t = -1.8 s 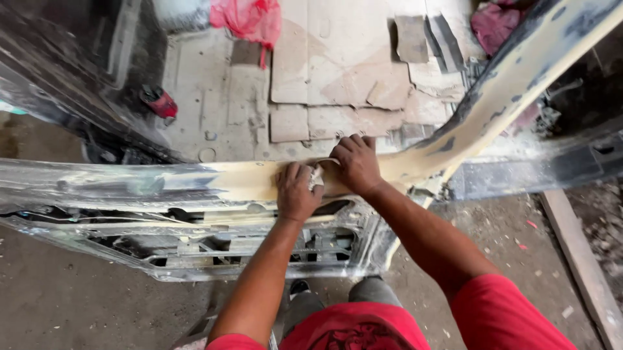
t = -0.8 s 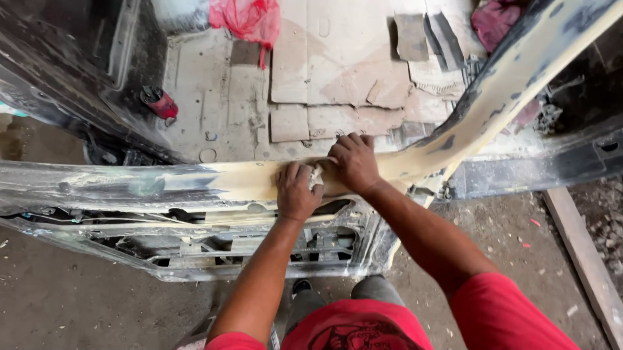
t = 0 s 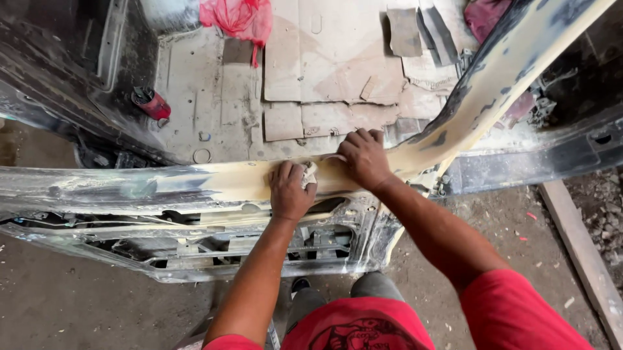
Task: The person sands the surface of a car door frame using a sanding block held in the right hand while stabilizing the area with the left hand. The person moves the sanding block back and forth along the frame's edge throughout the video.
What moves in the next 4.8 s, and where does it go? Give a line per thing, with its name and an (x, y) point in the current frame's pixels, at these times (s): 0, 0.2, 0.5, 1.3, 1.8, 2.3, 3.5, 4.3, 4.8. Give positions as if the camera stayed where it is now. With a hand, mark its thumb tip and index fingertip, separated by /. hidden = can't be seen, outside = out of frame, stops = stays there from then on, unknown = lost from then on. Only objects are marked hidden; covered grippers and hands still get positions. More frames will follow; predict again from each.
brown sandpaper piece: (337, 158) (364, 153) (347, 156) (344, 162) (359, 160) (371, 162) (344, 161) (368, 163) (349, 162)
right hand: (333, 157)/(343, 155) (360, 157)/(371, 156) (343, 155)/(355, 155) (341, 165)/(358, 157) (353, 162)/(372, 155) (365, 159)/(382, 158) (344, 157)/(356, 155) (366, 161)/(382, 159) (349, 157)/(363, 156)

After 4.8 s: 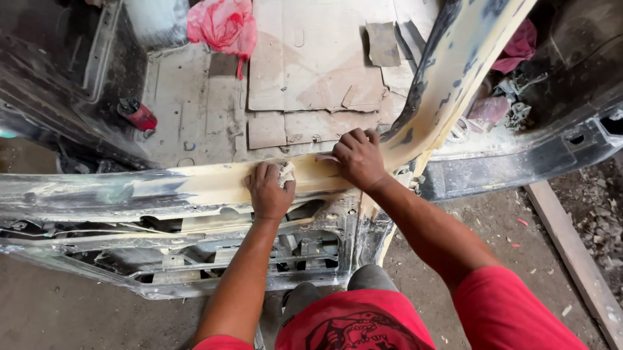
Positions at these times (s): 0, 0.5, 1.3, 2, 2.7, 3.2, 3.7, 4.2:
brown sandpaper piece: (329, 158) (346, 154) (360, 159) (364, 151) (413, 108) (423, 116) (398, 138) (373, 159)
crumpled white rag: (286, 172) (284, 173) (307, 175) (302, 173) (314, 168) (377, 152) (280, 160) (257, 172)
left hand: (289, 178)/(280, 172) (287, 180)/(278, 171) (308, 180)/(300, 170) (304, 181)/(297, 172) (313, 179)/(309, 165) (366, 162)/(372, 150) (274, 173)/(277, 155) (255, 185)/(262, 168)
right hand: (329, 153)/(342, 152) (343, 154)/(351, 152) (354, 152)/(364, 150) (372, 150)/(371, 144) (404, 110)/(431, 104) (423, 115)/(440, 116) (391, 135)/(406, 136) (375, 160)/(380, 158)

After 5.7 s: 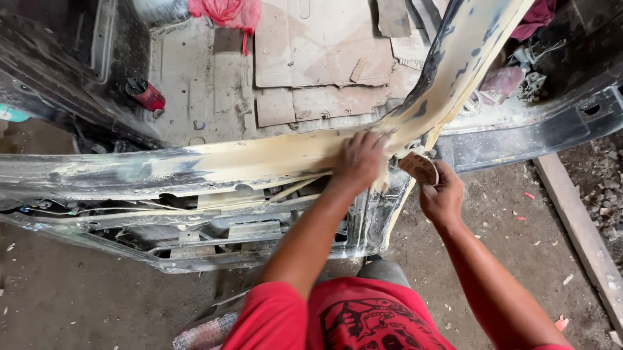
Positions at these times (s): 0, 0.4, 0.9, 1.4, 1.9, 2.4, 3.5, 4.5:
brown sandpaper piece: (419, 167) (413, 167) (470, 135) (444, 100) (421, 114) (367, 130) (308, 145) (266, 161)
crumpled white rag: (384, 137) (240, 154) (444, 90) (324, 135) (319, 145) (186, 159) (201, 161) (207, 159)
left hand: (368, 148)/(373, 143) (261, 163)/(247, 150) (432, 106)/(443, 78) (321, 139)/(319, 136) (314, 162)/(316, 143) (191, 179)/(181, 159) (200, 174)/(194, 162) (206, 168)/(202, 159)
right hand: (420, 173)/(421, 166) (414, 176)/(414, 163) (465, 137)/(475, 123) (438, 106)/(446, 97) (414, 128)/(438, 95) (364, 146)/(367, 128) (309, 149)/(306, 147) (275, 167)/(262, 154)

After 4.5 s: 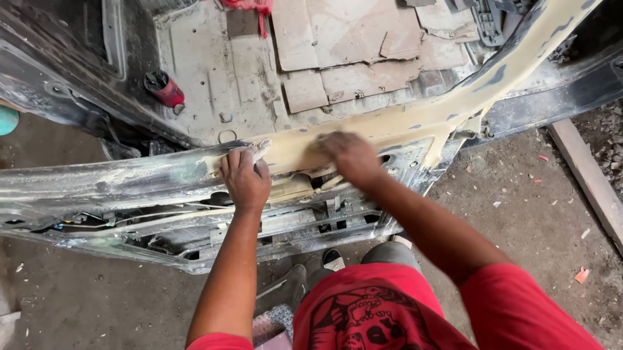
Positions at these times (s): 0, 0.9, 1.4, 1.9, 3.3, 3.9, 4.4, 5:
brown sandpaper piece: (321, 148) (307, 158) (336, 148) (348, 120) (360, 114) (380, 111) (358, 115) (349, 118)
crumpled white rag: (259, 151) (259, 152) (260, 154) (331, 139) (333, 131) (321, 133) stops
left hand: (260, 160)/(254, 150) (260, 162)/(254, 151) (262, 164)/(256, 153) (332, 147)/(323, 139) (333, 145)/(327, 136) (322, 146)/(315, 140) stops
right hand: (332, 153)/(316, 141) (316, 159)/(306, 161) (336, 161)/(337, 146) (359, 124)/(351, 115) (350, 119)/(364, 117) (380, 108)/(385, 106) (349, 114)/(360, 112) (349, 116)/(360, 114)

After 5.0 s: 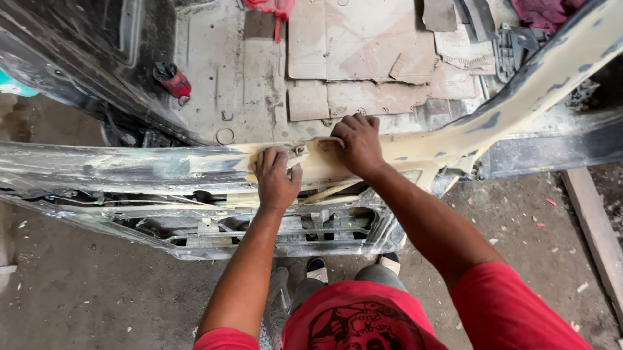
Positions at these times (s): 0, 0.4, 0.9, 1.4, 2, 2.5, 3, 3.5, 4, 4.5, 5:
brown sandpaper piece: (330, 142) (311, 146) (329, 144) (347, 145) (337, 152) (317, 148) (306, 143) (292, 140) (298, 138) (321, 142) (320, 138)
crumpled white rag: (297, 155) (295, 158) (293, 155) (292, 157) (294, 159) (292, 157) (294, 159) (260, 161) (258, 161) (258, 164) (235, 160)
left hand: (297, 168)/(290, 159) (295, 167)/(288, 159) (295, 167)/(288, 159) (295, 168)/(288, 158) (296, 167)/(287, 159) (295, 167)/(286, 160) (293, 168)/(287, 162) (260, 169)/(252, 164) (259, 172)/(251, 166) (257, 173)/(249, 167) (240, 172)/(233, 166)
right hand: (330, 140)/(341, 139) (306, 148)/(320, 144) (323, 140)/(335, 139) (341, 142)/(351, 141) (328, 147)/(343, 144) (313, 143)/(328, 142) (307, 142)/(320, 137) (301, 138)/(305, 136) (304, 139)/(301, 138) (311, 145)/(318, 141) (310, 142)/(323, 137)

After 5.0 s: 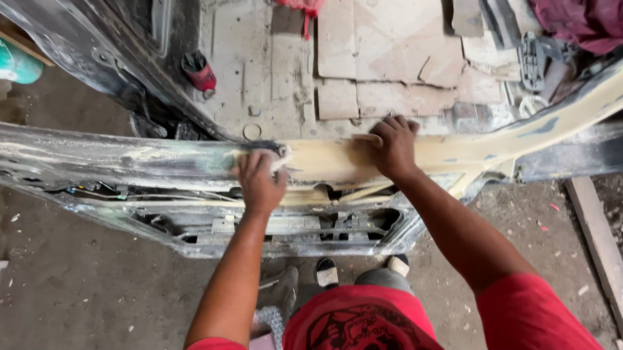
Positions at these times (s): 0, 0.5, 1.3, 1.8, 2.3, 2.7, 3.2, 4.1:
brown sandpaper piece: (368, 140) (353, 146) (334, 147) (323, 146) (291, 147) (290, 150) (280, 148) (292, 147)
right hand: (357, 143)/(372, 139) (345, 142)/(354, 144) (322, 147)/(338, 145) (315, 143)/(329, 143) (296, 140)/(305, 141) (294, 143)/(305, 140) (283, 144)/(291, 140) (292, 143)/(304, 142)

